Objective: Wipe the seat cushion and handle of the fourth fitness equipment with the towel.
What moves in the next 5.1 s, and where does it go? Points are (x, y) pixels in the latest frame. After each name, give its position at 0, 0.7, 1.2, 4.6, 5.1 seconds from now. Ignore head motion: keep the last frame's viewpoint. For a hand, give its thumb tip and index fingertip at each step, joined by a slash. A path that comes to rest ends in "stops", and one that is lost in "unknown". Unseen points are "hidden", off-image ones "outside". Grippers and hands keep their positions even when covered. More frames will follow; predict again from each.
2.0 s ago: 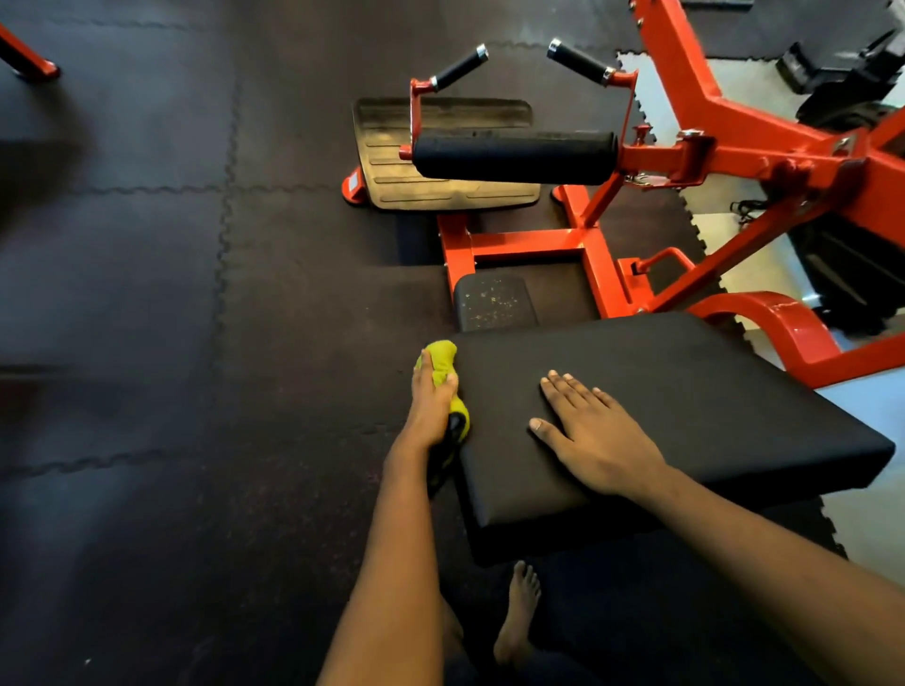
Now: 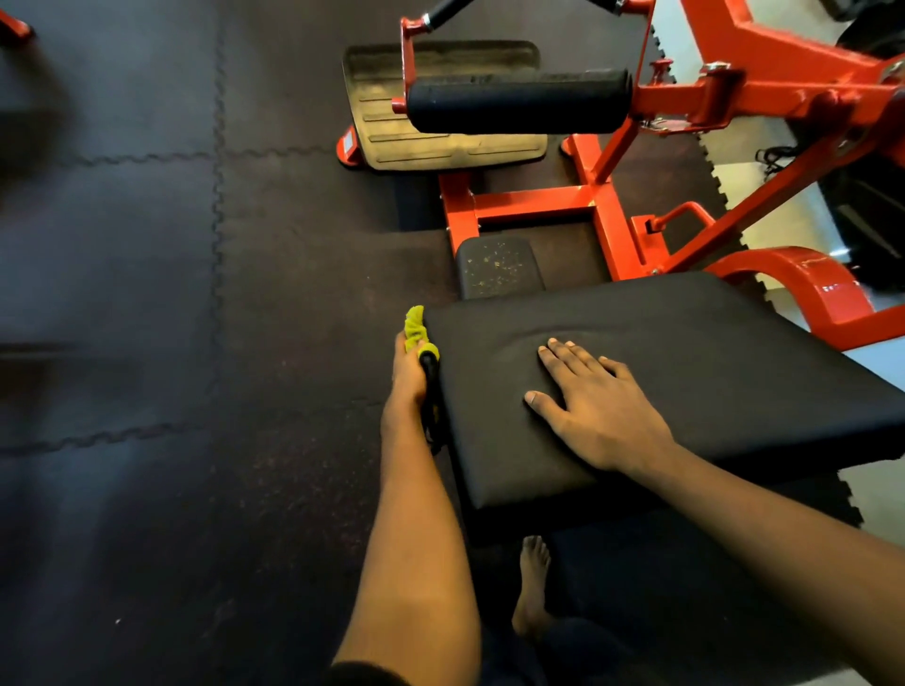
yellow and grey towel: (423, 351) (466, 549) (330, 434) hidden hidden
left hand: (425, 336)/(426, 328) (443, 529)/(459, 477) (266, 437)/(262, 391) unknown
right hand: (531, 388)/(542, 344) (550, 407)/(539, 378) (397, 336)/(385, 327) (578, 310)/(617, 312) (590, 306)/(626, 307)

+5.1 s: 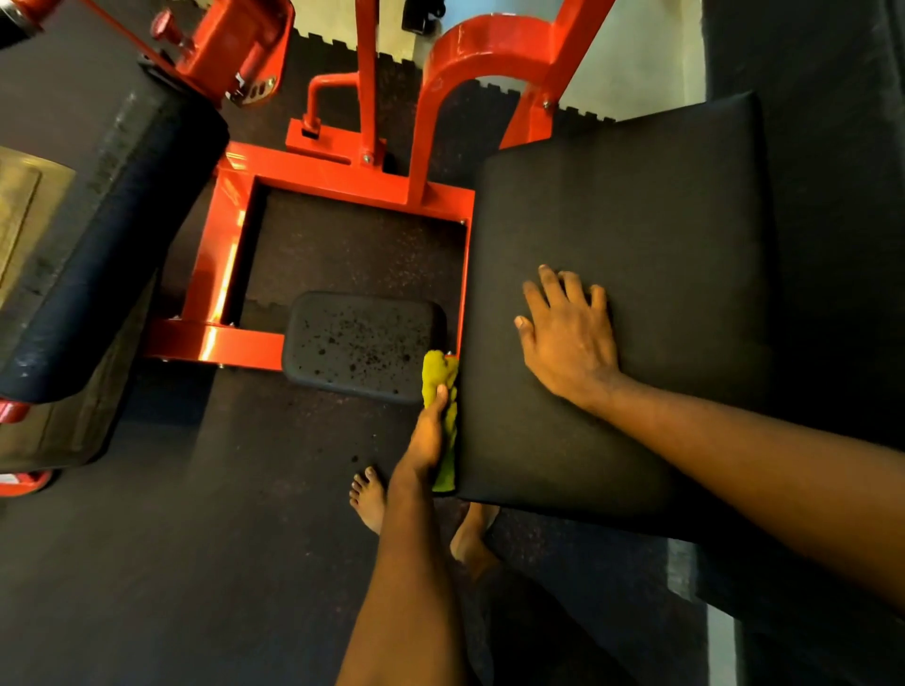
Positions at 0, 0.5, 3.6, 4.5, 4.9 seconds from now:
yellow and grey towel: hidden (450, 347) (466, 178) (465, 276) (455, 417)
right hand: (526, 313)/(538, 275) (539, 246)/(550, 202) (529, 210)/(535, 166) (536, 204)/(557, 156) (533, 357)/(492, 321)

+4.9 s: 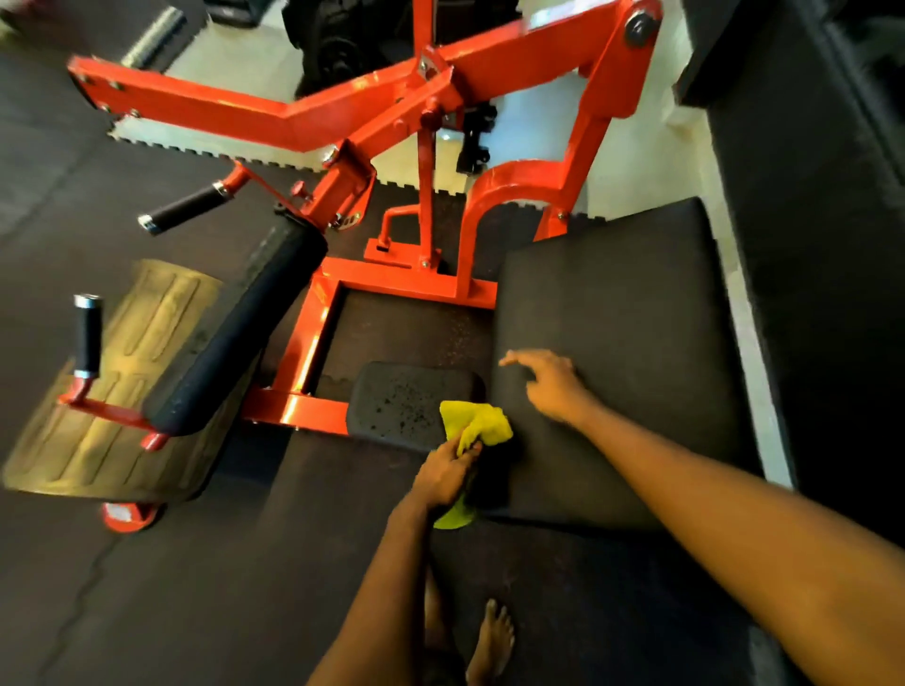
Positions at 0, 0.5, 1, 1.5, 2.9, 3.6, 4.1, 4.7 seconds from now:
yellow and grey towel: (472, 436) (420, 438) (266, 382) (340, 459) (443, 438) (454, 434) (455, 427) (473, 400)
left hand: (484, 445)/(483, 437) (395, 448)/(401, 400) (205, 329)/(199, 328) (300, 440)/(295, 433) (358, 386)/(355, 373) stops
right hand: (536, 392)/(504, 364) (454, 393)/(448, 378) (330, 381)/(331, 361) (388, 442)/(401, 444) (444, 416)/(466, 407) (454, 414)/(475, 403) (455, 402)/(478, 394) (475, 378)/(486, 376)

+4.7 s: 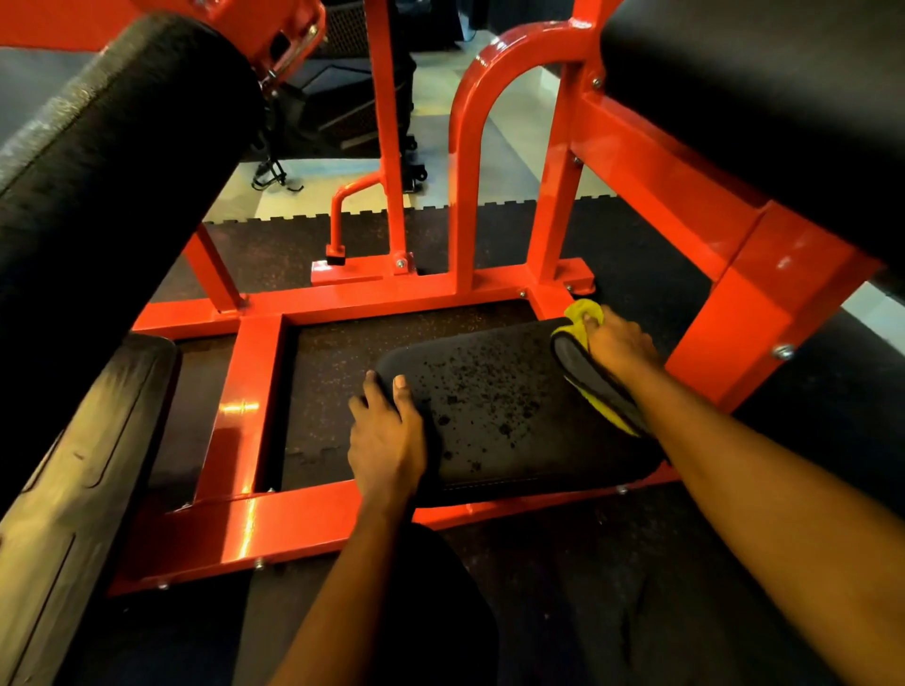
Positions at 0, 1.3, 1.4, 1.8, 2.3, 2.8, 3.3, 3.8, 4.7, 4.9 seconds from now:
yellow and grey towel: (591, 365) (584, 357) (562, 353) (578, 350) (563, 356) (584, 395) (576, 436) (543, 336) (543, 396) (555, 428)
left hand: (397, 378)/(370, 371) (399, 379)/(370, 371) (397, 379)/(369, 371) (392, 381)/(369, 370) (392, 379)/(370, 372) (389, 383)/(367, 372) (387, 385)/(368, 373) stops
right hand: (587, 316)/(596, 317) (559, 308)/(558, 304) (525, 312)/(529, 304) (549, 303)/(559, 305) (530, 322)/(538, 310) (514, 372)/(511, 336) (512, 447)/(490, 406) (473, 331)/(474, 315) (473, 403)/(471, 363) (491, 425)/(486, 387)

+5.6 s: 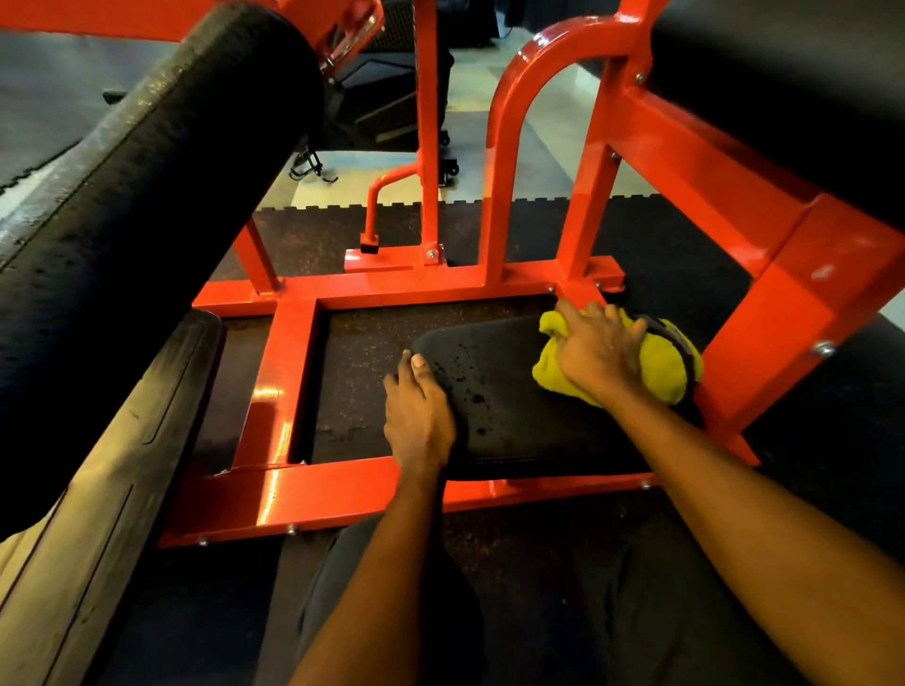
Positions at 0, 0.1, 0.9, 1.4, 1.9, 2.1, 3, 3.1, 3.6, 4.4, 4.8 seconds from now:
yellow and grey towel: (622, 359) (610, 381) (535, 410) (474, 428) (470, 395) (461, 378) (475, 408) (483, 429) (469, 367) (562, 404) (521, 382)
left hand: (415, 359)/(404, 352) (414, 360)/(405, 352) (457, 370)/(480, 355) (431, 364)/(398, 350) (478, 370)/(446, 340) (471, 340)/(450, 318) (516, 390)/(465, 351) (519, 414)/(470, 373) (495, 348)/(479, 323) (514, 347)/(521, 324) (404, 355)/(411, 368)
right hand: (556, 336)/(559, 315) (538, 363)/(539, 338) (596, 322)/(572, 311) (528, 368)/(534, 364) (597, 397)/(604, 377) (600, 396)/(605, 377) (607, 398)/(609, 377) (608, 396)/(609, 377) (611, 395)/(625, 367) (596, 377)/(612, 368) (471, 382)/(495, 335)

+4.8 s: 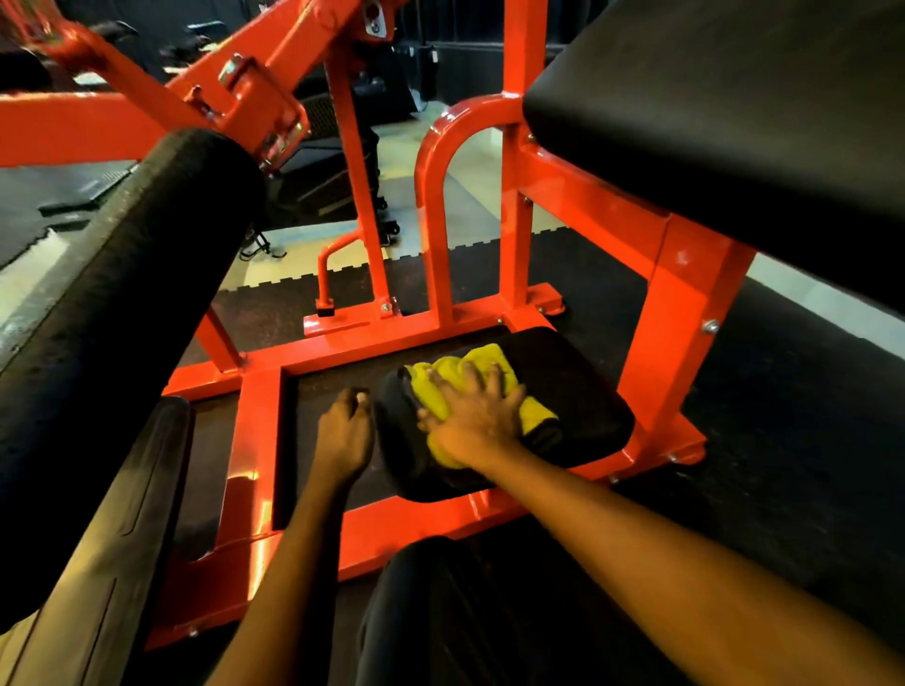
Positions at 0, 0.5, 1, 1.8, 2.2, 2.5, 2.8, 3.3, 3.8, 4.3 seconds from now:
yellow and grey towel: (478, 400) (434, 383) (598, 412) (610, 427) (599, 405) (601, 407) (589, 375) (559, 347) (524, 331) (482, 341)
left hand: (369, 394)/(378, 406) (323, 394)/(334, 398) (377, 394)/(385, 399) (396, 383)/(380, 371) (399, 381)/(381, 371) (400, 379)/(383, 372) (399, 380)/(383, 374) (394, 380)/(382, 371) (387, 380)/(380, 375) (356, 397)/(359, 414)
right hand: (434, 409)/(448, 364) (384, 410)/(376, 384) (554, 410)/(572, 394) (614, 375)/(610, 384) (581, 352)/(596, 370) (573, 373)/(600, 373) (556, 328)/(580, 355) (538, 315)/(561, 322) (484, 335)/(500, 331) (449, 339)/(470, 331)

